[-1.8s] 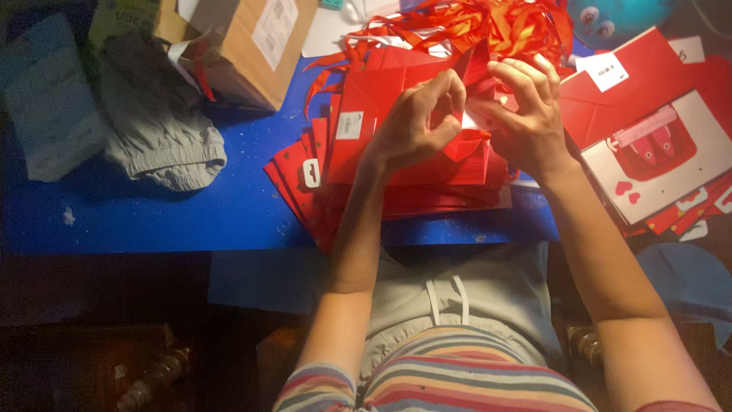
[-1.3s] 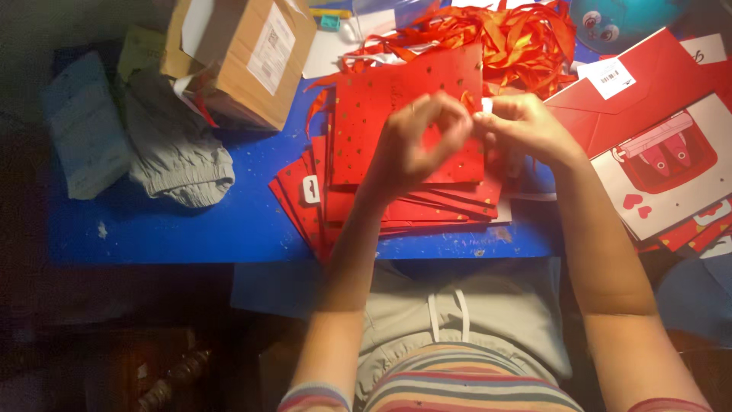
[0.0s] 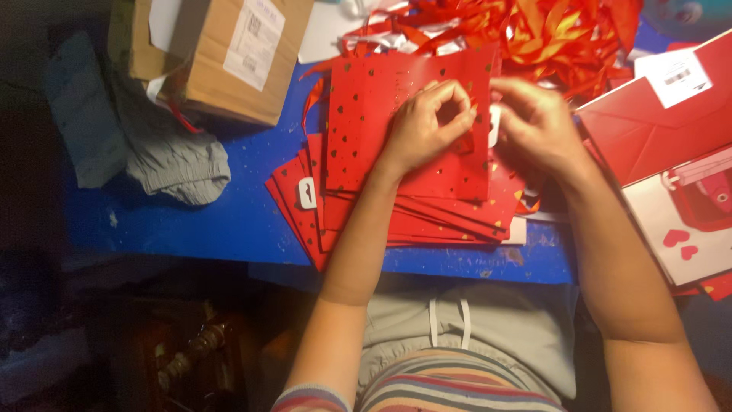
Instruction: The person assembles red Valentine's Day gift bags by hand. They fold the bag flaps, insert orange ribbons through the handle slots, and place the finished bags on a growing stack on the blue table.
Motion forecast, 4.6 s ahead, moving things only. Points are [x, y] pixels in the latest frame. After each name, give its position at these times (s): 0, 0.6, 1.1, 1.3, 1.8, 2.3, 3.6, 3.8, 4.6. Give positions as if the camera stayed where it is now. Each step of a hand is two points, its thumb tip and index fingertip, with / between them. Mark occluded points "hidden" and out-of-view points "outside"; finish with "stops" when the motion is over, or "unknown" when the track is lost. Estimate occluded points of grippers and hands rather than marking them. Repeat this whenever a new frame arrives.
red Valentine's gift bag with gold hearts: [408, 124] [418, 130] [419, 131] [422, 131] [411, 127] stops
orange satin ribbon handle: [464, 135] [469, 133] [469, 142] [473, 143] [472, 137] [468, 124] [458, 134] [456, 108] [458, 113]
left hand: [472, 111]/[458, 112] [471, 113]/[462, 117] [471, 120]/[461, 123] [474, 125]/[466, 129] [473, 126]/[459, 128] [484, 118]/[478, 96] [468, 98]/[464, 97] [476, 105]/[470, 90] [479, 113]/[475, 96]
right hand: [497, 103]/[487, 82] [494, 114]/[504, 118] [511, 114]/[514, 108] [517, 114]/[519, 109] [503, 114]/[502, 92] [494, 116]/[496, 97] [493, 118]/[498, 106] stops

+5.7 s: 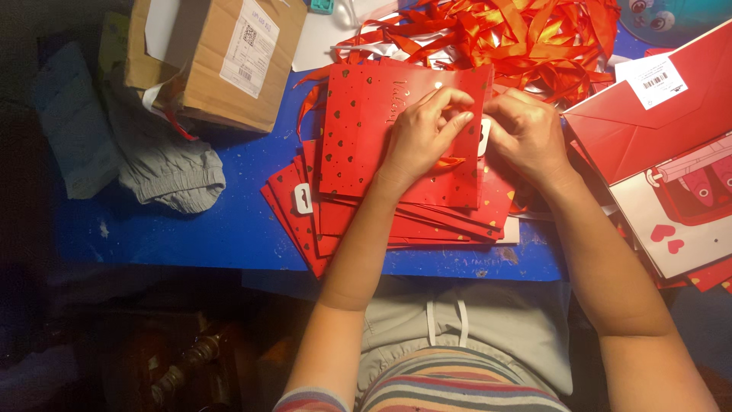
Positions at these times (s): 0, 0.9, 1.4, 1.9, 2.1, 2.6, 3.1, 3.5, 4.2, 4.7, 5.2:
orange satin ribbon handle: [450, 116] [448, 106] [443, 105] [441, 111] [451, 104] [454, 108] [451, 158] [451, 158] [402, 91] [397, 91] [393, 93]
left hand: [468, 114]/[462, 104] [464, 107]/[455, 100] [462, 104]/[454, 96] [458, 110]/[453, 98] [469, 110]/[473, 77] [466, 108]/[469, 87] [465, 107]/[460, 105] [458, 103]/[455, 102] [470, 163]/[453, 147] [455, 133]/[443, 136] [454, 131]/[441, 136]
right hand: [481, 121]/[485, 109] [483, 121]/[485, 109] [482, 122]/[483, 108] [480, 125]/[480, 110] [480, 122]/[480, 105] [478, 121]/[478, 102] [483, 119]/[480, 104] [479, 117]/[481, 105] [487, 110]/[487, 102] [485, 130]/[479, 123] [472, 144]/[477, 133]

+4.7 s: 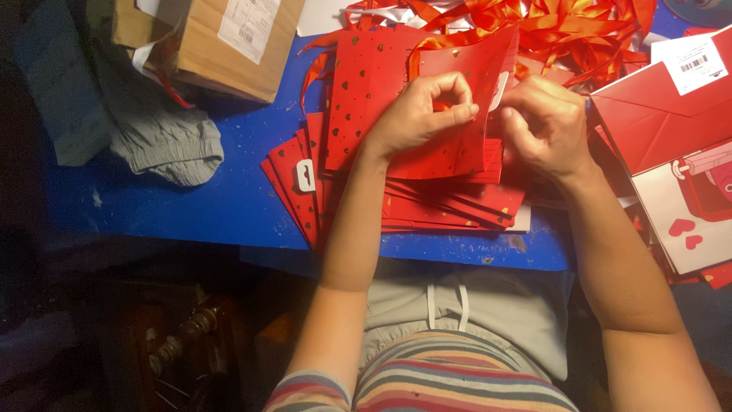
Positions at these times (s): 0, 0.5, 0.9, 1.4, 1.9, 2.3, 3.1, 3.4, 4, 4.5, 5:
left hand: [475, 113]/[461, 115] [474, 111]/[459, 115] [491, 100]/[475, 99] [505, 95]/[485, 94] [502, 108]/[493, 87] [493, 102]/[480, 90] [490, 101]/[480, 92] [491, 101]/[482, 91] [484, 104]/[477, 93] [491, 102]/[482, 92] [489, 101]/[480, 91]
right hand: [506, 111]/[500, 102] [490, 125]/[497, 113] [497, 116]/[505, 102] [510, 107]/[516, 97] [500, 108]/[508, 100] [504, 104]/[514, 101] [492, 113]/[505, 97] [496, 107]/[508, 99] [506, 107]/[516, 97] [493, 114]/[505, 100] [498, 110]/[510, 96]

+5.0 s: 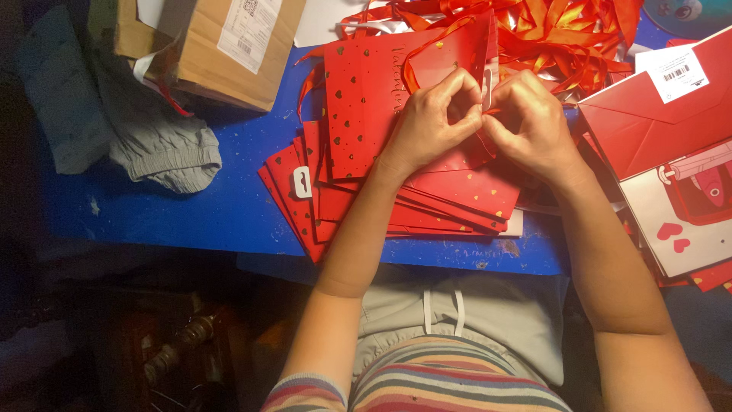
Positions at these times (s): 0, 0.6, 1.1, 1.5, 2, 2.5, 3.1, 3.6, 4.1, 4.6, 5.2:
orange satin ribbon handle: [408, 72] [414, 73] [424, 72] [430, 75] [428, 76] [423, 74] [422, 74] [422, 71] [421, 71] [418, 69] [421, 75]
left hand: [479, 110]/[470, 101] [484, 111]/[474, 100] [492, 111]/[473, 105] [492, 113]/[472, 109] [495, 115]/[469, 111] stops

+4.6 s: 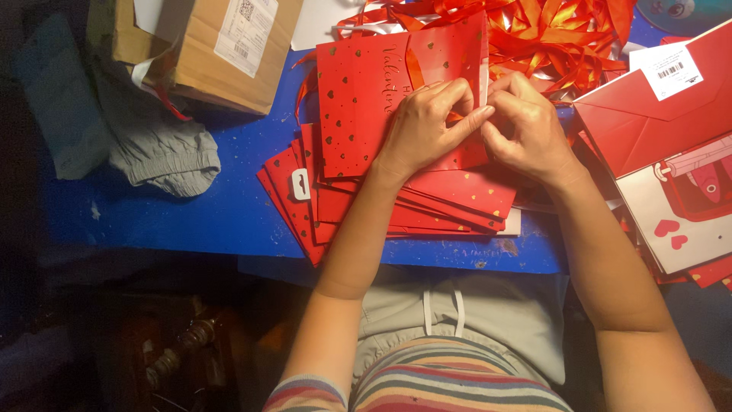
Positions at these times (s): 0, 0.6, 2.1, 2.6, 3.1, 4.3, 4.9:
orange satin ribbon handle: [414, 69] [418, 74] [451, 120] stops
left hand: [491, 112]/[462, 111] [490, 111]/[460, 112] [468, 115]/[468, 104] stops

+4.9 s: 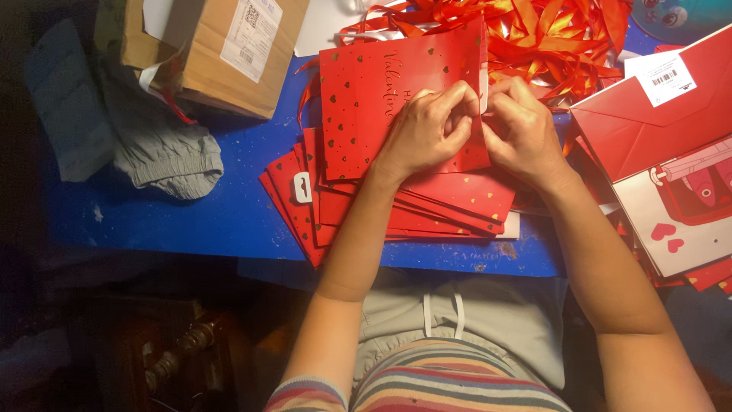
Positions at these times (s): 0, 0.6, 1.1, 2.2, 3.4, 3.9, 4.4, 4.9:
red Valentine's gift bag with gold hearts: [405, 104] [404, 102] [406, 101] [406, 99] [401, 102] [381, 123] [402, 136] [614, 156]
left hand: [467, 119]/[468, 111] [468, 121]/[469, 112] [467, 130]/[472, 105] [464, 118]/[468, 99] [484, 123]/[470, 95] [452, 114]/[447, 84] [471, 114]/[467, 86] [628, 268]/[656, 243]
right hand: [486, 125]/[487, 109] [489, 121]/[489, 113] [490, 115]/[489, 110] [489, 113]/[490, 108] [490, 119]/[484, 111] [501, 96]/[488, 89] [564, 64]/[551, 63] [689, 207]/[694, 184]

